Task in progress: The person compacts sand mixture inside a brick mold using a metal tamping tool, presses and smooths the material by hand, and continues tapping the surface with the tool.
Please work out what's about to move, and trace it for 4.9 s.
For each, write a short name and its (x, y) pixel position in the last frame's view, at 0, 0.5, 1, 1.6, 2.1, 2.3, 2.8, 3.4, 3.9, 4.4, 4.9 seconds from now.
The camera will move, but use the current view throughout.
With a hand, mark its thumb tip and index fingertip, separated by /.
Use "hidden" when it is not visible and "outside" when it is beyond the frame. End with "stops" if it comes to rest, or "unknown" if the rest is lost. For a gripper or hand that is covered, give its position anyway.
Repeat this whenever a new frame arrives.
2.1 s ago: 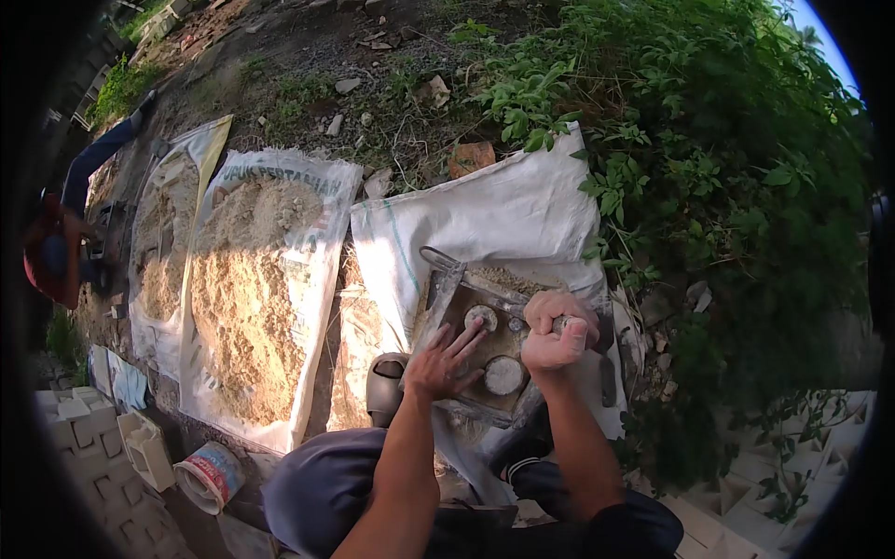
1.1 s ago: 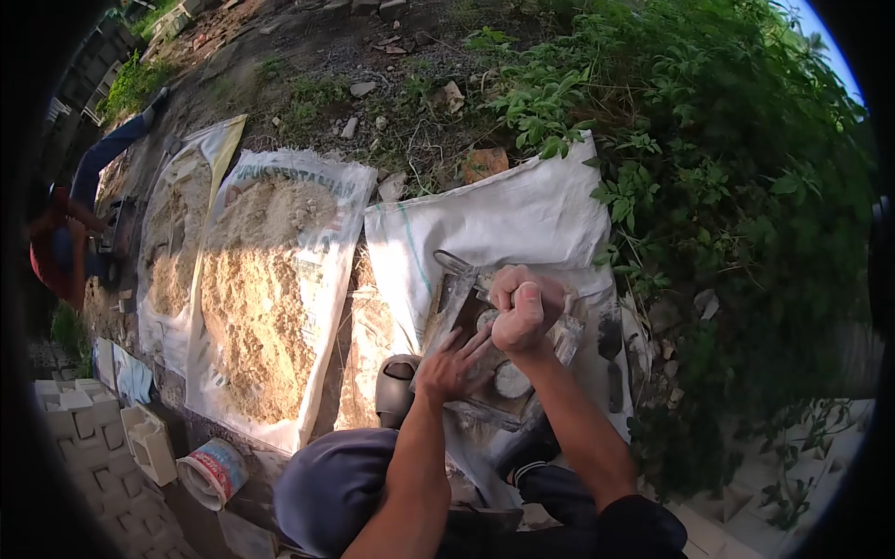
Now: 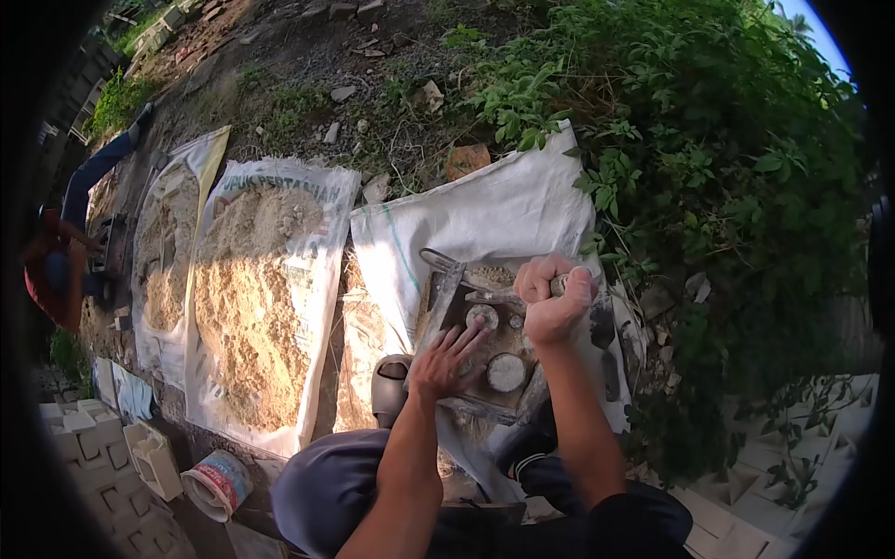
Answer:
metal tamping tool with flat head: (520, 299) (564, 317) (589, 329) (574, 327) (560, 315) (558, 315) (523, 305) (498, 295) (580, 319) (546, 316) (551, 325)
right hand: (560, 265)/(530, 297) (632, 323)/(588, 330) (653, 328)/(609, 340) (622, 333)/(589, 337) (609, 311)/(575, 319) (612, 320)/(572, 327) (571, 308)/(542, 313) (536, 277)/(520, 290) (674, 314)/(628, 325) (614, 301)/(573, 313) (624, 331)/(582, 331)

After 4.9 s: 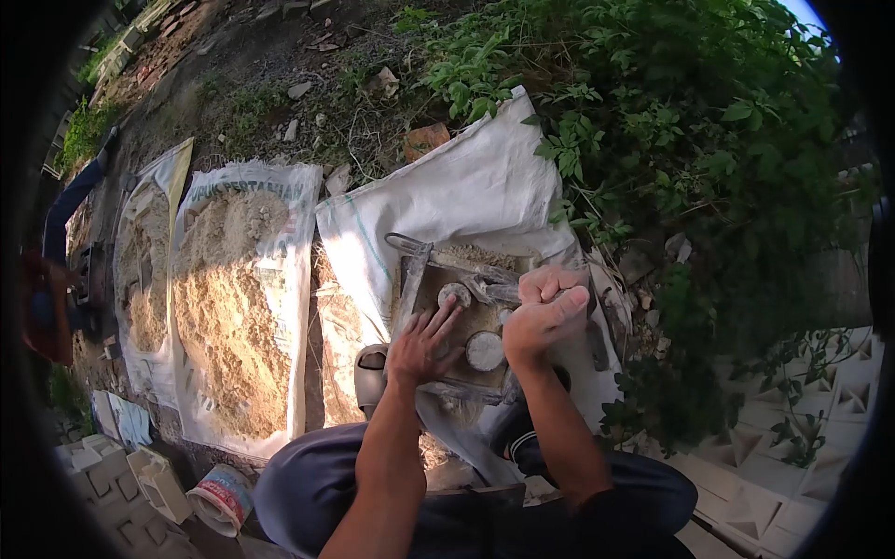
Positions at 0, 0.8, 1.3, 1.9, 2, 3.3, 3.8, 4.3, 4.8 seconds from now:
metal tamping tool with flat head: (513, 293) (506, 303) (510, 298) (510, 305) (502, 300) (511, 300) (505, 300) (507, 305) (502, 310)
right hand: (593, 292)/(550, 298) (564, 301)/(539, 309) (577, 288)/(545, 295) (537, 297)/(528, 304) (527, 271)/(525, 296) (549, 272)/(535, 302) (540, 273)/(533, 307) (532, 268)/(522, 296) (555, 291)/(537, 317)

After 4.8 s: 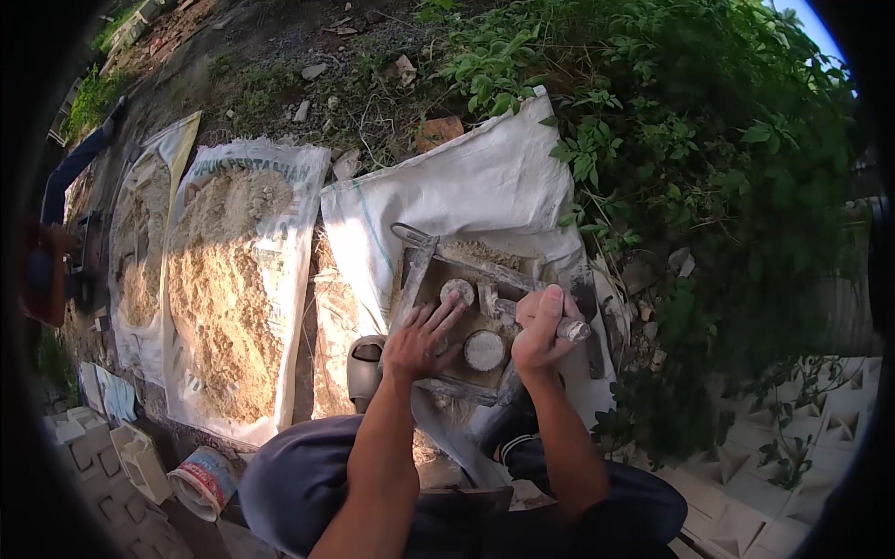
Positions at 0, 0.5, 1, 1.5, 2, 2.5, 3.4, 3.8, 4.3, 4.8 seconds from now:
metal tamping tool with flat head: (513, 310) (513, 327) (504, 336) (512, 334) (524, 328) (534, 331) (551, 349) (558, 351) (551, 346) (547, 327)
right hand: (570, 294)/(548, 320) (556, 301)/(534, 327) (563, 314)/(533, 340) (560, 309)/(537, 339) (572, 295)/(556, 336) (559, 300)/(557, 338) (614, 347)/(574, 362) (629, 352)/(585, 365) (616, 341)/(574, 354) (590, 313)/(556, 341)

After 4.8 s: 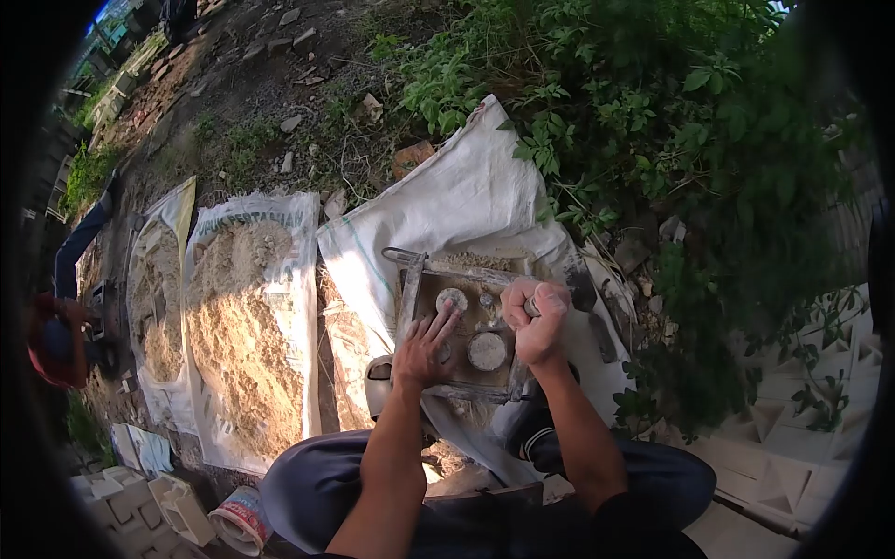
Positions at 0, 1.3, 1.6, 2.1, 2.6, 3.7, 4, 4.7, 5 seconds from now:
metal tamping tool with flat head: (510, 306) (570, 408) (576, 407) (611, 474) (602, 391) (549, 357) (542, 349) (586, 338) (606, 302)
left hand: (454, 353)/(456, 310) (543, 404)/(541, 382) (539, 410)/(526, 390) (525, 393)/(517, 371) (473, 418)/(469, 384) (475, 402)/(464, 354) (530, 375)/(518, 326) (602, 315)/(578, 300) (620, 272)/(596, 267)
right hand: (543, 284)/(526, 319) (688, 361)/(638, 345) (714, 313)/(658, 334) (694, 390)/(619, 417) (629, 291)/(603, 344) (563, 280)/(553, 298) (570, 323)/(567, 317) (648, 394)/(653, 320) (695, 336)/(682, 310)

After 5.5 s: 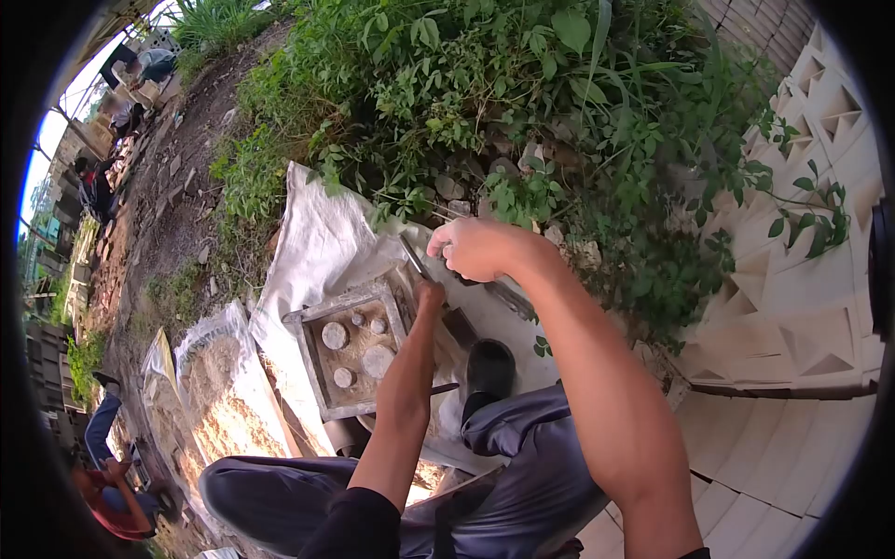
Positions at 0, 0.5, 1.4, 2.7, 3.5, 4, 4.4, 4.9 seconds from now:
left hand: (438, 272)/(428, 270) (365, 360)/(363, 348) (313, 387)/(295, 378) (312, 388)/(302, 378) stops
right hand: (452, 256)/(436, 257) (360, 318)/(362, 309) (356, 376)/(337, 361) (385, 396)/(373, 395) (399, 386)/(403, 384) (364, 395)/(370, 390) (361, 389)/(366, 387) (347, 383)/(350, 378)

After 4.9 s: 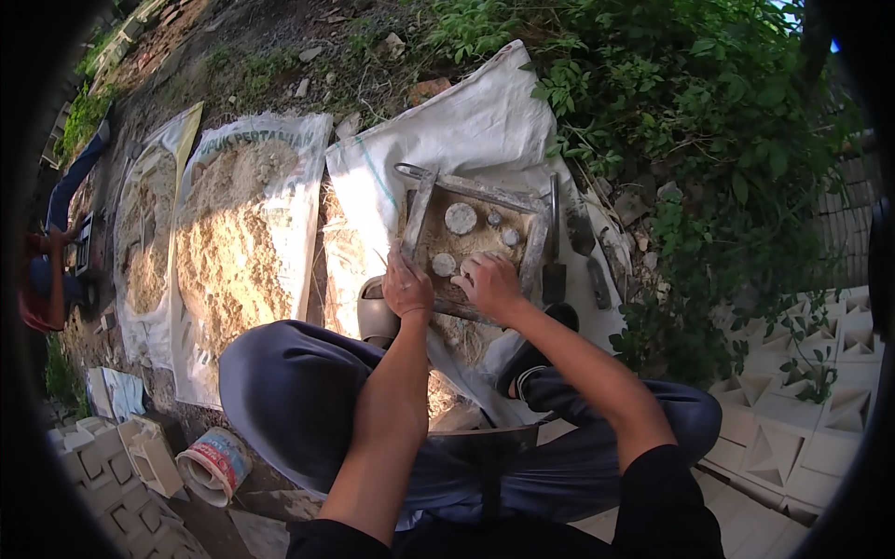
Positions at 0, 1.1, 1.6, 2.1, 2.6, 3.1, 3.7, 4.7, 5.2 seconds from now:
right hand: (463, 276)/(468, 272) (464, 287)/(464, 289) (484, 299)/(480, 300) (461, 284)/(465, 283) (463, 286)/(473, 281) (470, 284)/(475, 284) (468, 277)/(468, 273) (454, 285)/(463, 276) (454, 278)/(453, 265)

